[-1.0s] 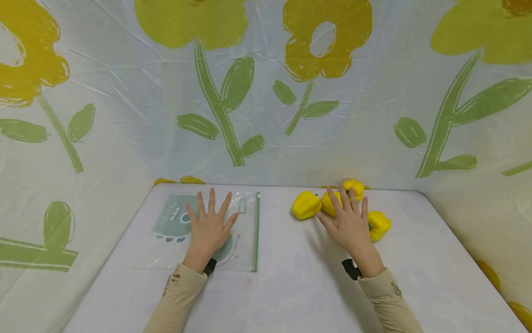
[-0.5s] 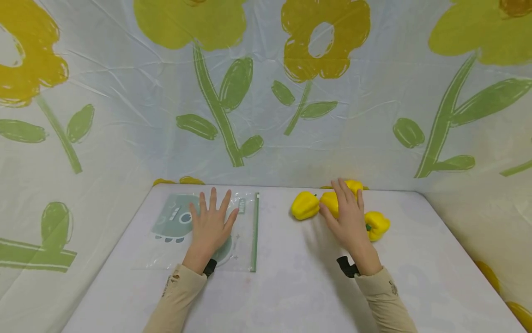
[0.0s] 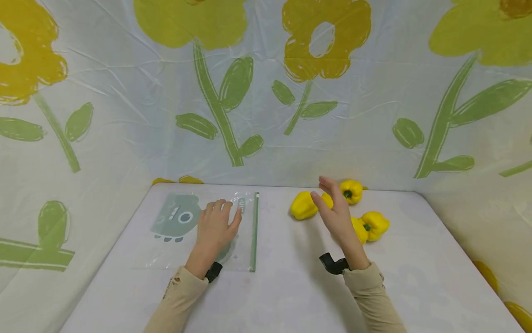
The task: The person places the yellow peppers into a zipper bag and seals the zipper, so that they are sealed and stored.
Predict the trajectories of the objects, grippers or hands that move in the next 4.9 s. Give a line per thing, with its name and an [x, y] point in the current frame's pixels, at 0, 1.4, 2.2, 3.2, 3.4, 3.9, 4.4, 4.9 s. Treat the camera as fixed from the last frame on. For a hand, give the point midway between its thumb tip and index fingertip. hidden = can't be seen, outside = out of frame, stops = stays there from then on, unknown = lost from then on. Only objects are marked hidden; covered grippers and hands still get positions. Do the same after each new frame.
left hand: [237, 209] [252, 245] [254, 246] [255, 242] [254, 247] [259, 245] [257, 244] [260, 250]
right hand: [318, 186] [264, 229] [255, 227] [261, 228] stops

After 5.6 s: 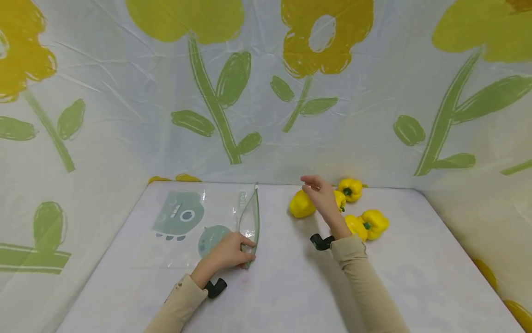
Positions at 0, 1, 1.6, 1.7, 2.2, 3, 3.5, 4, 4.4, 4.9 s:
yellow bell pepper: [302, 204] [298, 214] [300, 213] [301, 212] [288, 193] [255, 215] [252, 215] [250, 216] [246, 215] [244, 213]
right hand: [304, 185] [303, 210] [302, 211] [302, 210] [290, 192] [255, 215] [250, 214] [257, 217] stops

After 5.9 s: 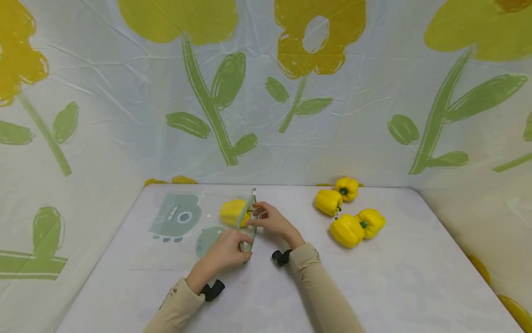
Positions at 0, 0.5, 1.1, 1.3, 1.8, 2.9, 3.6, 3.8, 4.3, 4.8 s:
yellow bell pepper: [327, 202] [327, 202] [325, 200] [325, 200] [310, 193] [265, 210] [257, 215] [255, 215] [250, 216] [245, 213]
right hand: [251, 214] [314, 184] [331, 198] [330, 198] [312, 192] [270, 208] [260, 213] [260, 215] [253, 218] [251, 215]

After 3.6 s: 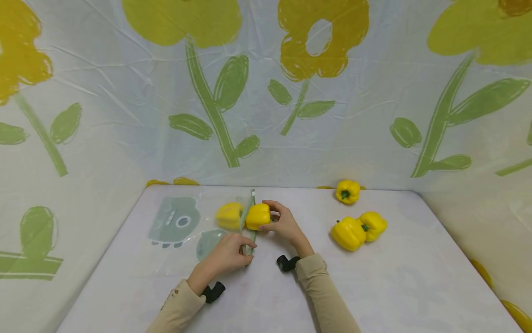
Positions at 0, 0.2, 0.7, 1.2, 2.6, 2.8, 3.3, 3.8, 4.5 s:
yellow bell pepper: [258, 216] [256, 217] [251, 218] [246, 215] [239, 213] stops
yellow bell pepper: [348, 234] [348, 234] [348, 234] [348, 234] [348, 234] [342, 236] [337, 235] [311, 213] [270, 216]
right hand: [262, 215] [261, 217] [255, 220] [253, 217] [340, 221] [339, 230] [334, 228] [312, 205] [276, 214]

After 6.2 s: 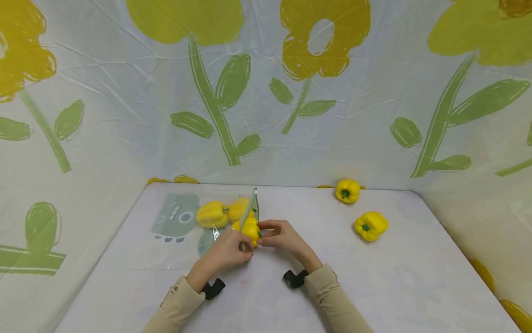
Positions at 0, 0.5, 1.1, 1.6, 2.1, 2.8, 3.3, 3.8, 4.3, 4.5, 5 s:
yellow bell pepper: [372, 226] [372, 226] [372, 226] [372, 226] [372, 226] [368, 221] [353, 212] [327, 203] [299, 197] [287, 193] [266, 221]
right hand: [258, 235] [253, 235] [297, 203] [366, 205] [367, 226] [368, 224] [355, 210] [336, 200] [307, 197] [296, 194] [276, 223]

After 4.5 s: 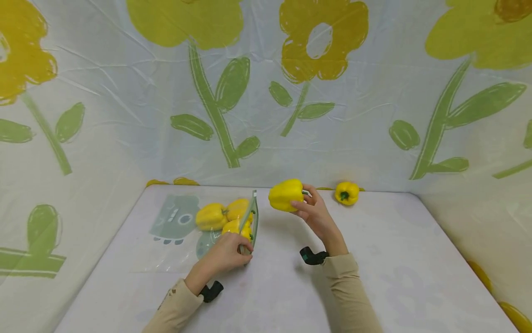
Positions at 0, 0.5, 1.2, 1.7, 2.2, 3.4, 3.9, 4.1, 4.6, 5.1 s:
yellow bell pepper: [286, 195] [266, 223] [266, 228] [259, 229] [245, 231] [232, 231] [225, 230] stops
right hand: [296, 195] [275, 225] [275, 231] [266, 232] [253, 235] [253, 236] [247, 236] [251, 233] [302, 193] [346, 193]

